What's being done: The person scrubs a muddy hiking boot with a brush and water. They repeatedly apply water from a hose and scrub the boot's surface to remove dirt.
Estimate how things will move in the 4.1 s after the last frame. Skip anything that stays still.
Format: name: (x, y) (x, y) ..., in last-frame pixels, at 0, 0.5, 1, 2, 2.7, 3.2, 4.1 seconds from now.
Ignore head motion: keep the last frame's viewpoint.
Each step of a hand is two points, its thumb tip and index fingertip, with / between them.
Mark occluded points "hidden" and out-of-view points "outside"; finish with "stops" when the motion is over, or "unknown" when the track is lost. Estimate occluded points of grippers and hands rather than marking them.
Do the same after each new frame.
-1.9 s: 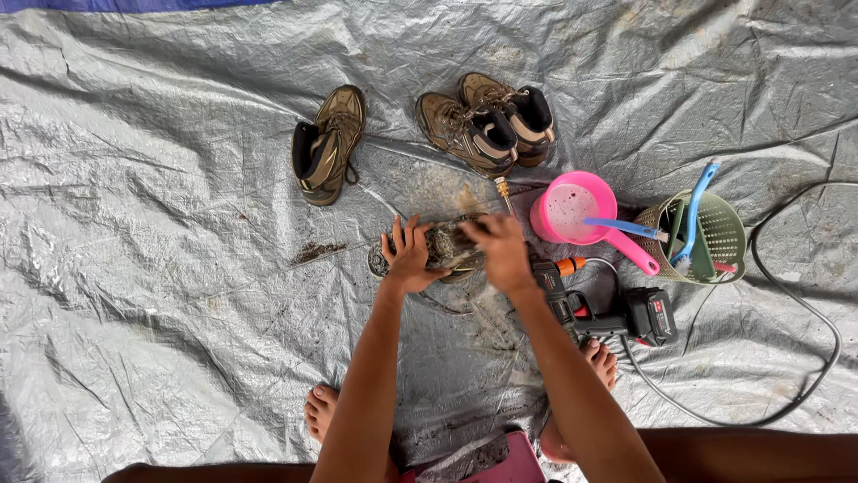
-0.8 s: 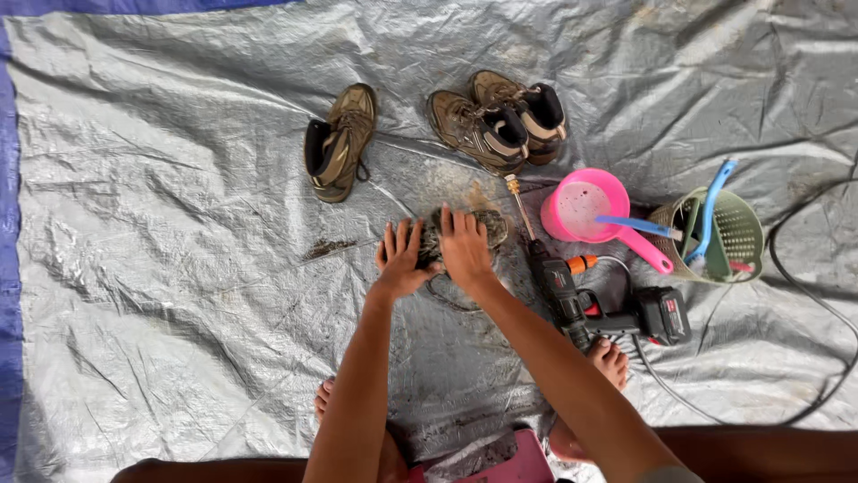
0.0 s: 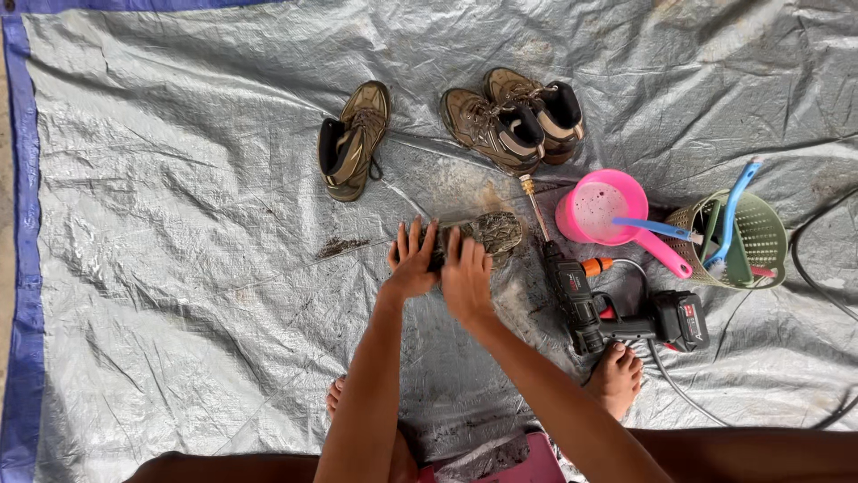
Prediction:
dark brown scrub brush: (452, 247) (455, 246) (454, 239) (464, 223) (459, 245) (461, 256) (604, 206)
left hand: (442, 273)/(435, 221) (448, 268)/(435, 219) (448, 269)/(436, 218) (455, 264)/(437, 217) (454, 266)/(440, 217) (454, 264)/(447, 219) (470, 263)/(452, 224)
right hand: (448, 257)/(456, 230) (450, 256)/(457, 229) (456, 246)/(455, 222) (452, 249)/(458, 210) (460, 256)/(453, 235) (462, 265)/(452, 244) (594, 214)/(618, 211)

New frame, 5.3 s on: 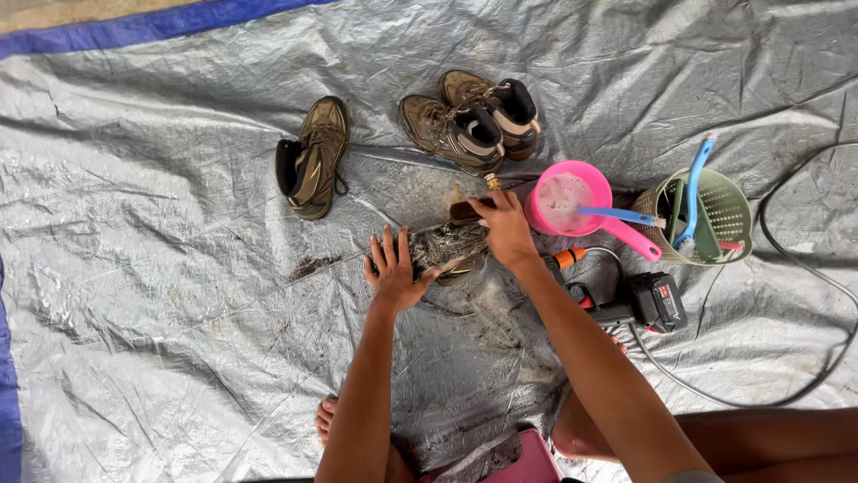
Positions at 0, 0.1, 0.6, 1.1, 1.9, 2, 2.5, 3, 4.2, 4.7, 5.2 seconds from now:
dark brown scrub brush: (471, 209) (453, 219) (450, 237) (446, 250) (492, 211) (485, 208) (493, 205) (478, 204) (472, 206) (465, 203) (447, 213)
right hand: (484, 226)/(467, 197) (461, 230)/(444, 213) (461, 245)/(439, 229) (447, 264)/(440, 231) (487, 226)/(483, 197) (477, 220)/(477, 192) (484, 212)/(492, 188) (469, 216)/(475, 187) (464, 213)/(466, 189) (459, 214)/(459, 191) (443, 229)/(438, 200)

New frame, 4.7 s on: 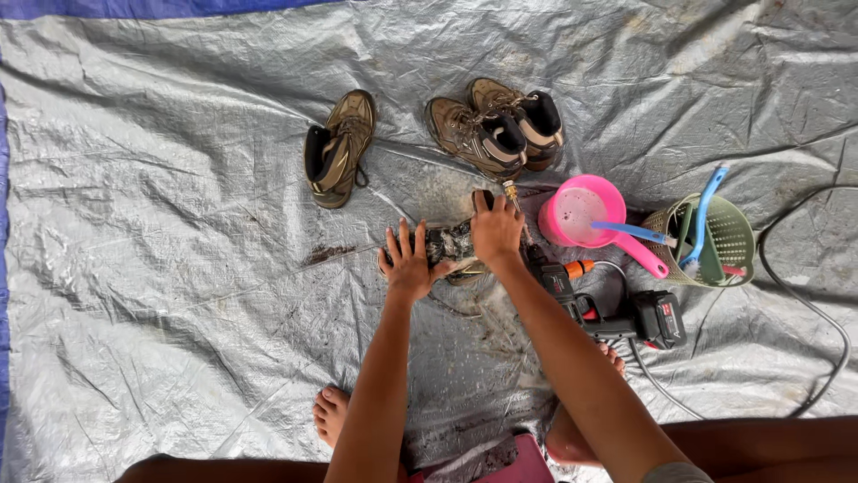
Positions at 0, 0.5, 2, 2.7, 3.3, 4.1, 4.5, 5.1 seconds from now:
dark brown scrub brush: (483, 205) (466, 213) (436, 227) (436, 238) (435, 251) (434, 233) (439, 223) (427, 226)
left hand: (457, 261)/(420, 220) (455, 267)/(420, 224) (428, 279)/(419, 227) (430, 278)/(419, 228) (429, 279)/(418, 227) (428, 278)/(417, 229) (433, 278)/(407, 224) (425, 278)/(413, 226)
right hand: (475, 215)/(477, 193) (459, 228)/(459, 198) (432, 236)/(428, 212) (430, 254)/(430, 224) (427, 268)/(428, 236) (425, 243)/(424, 219) (432, 234)/(432, 210) (420, 235)/(419, 212)

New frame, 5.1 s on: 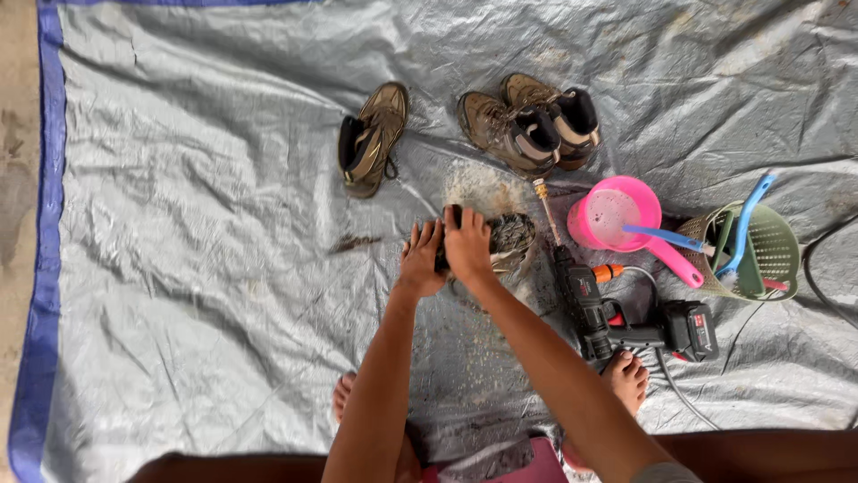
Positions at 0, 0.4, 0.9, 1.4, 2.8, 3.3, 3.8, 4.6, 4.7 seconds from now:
dark brown scrub brush: (454, 221) (469, 248) (508, 241) (507, 232) (529, 214) (502, 212) (513, 210) (509, 234) (519, 218)
left hand: (449, 274)/(440, 221) (444, 281)/(450, 225) (480, 241)/(464, 208) (460, 238)/(461, 206) (465, 275)/(465, 220) (467, 278)/(463, 223) stops
right hand: (447, 230)/(448, 207) (459, 262)/(456, 241) (515, 240)/(517, 225) (506, 238)/(514, 217) (516, 221)/(524, 194) (487, 222)/(497, 195) (502, 219)/(510, 191) (498, 244)/(508, 216) (508, 225)/(518, 199)

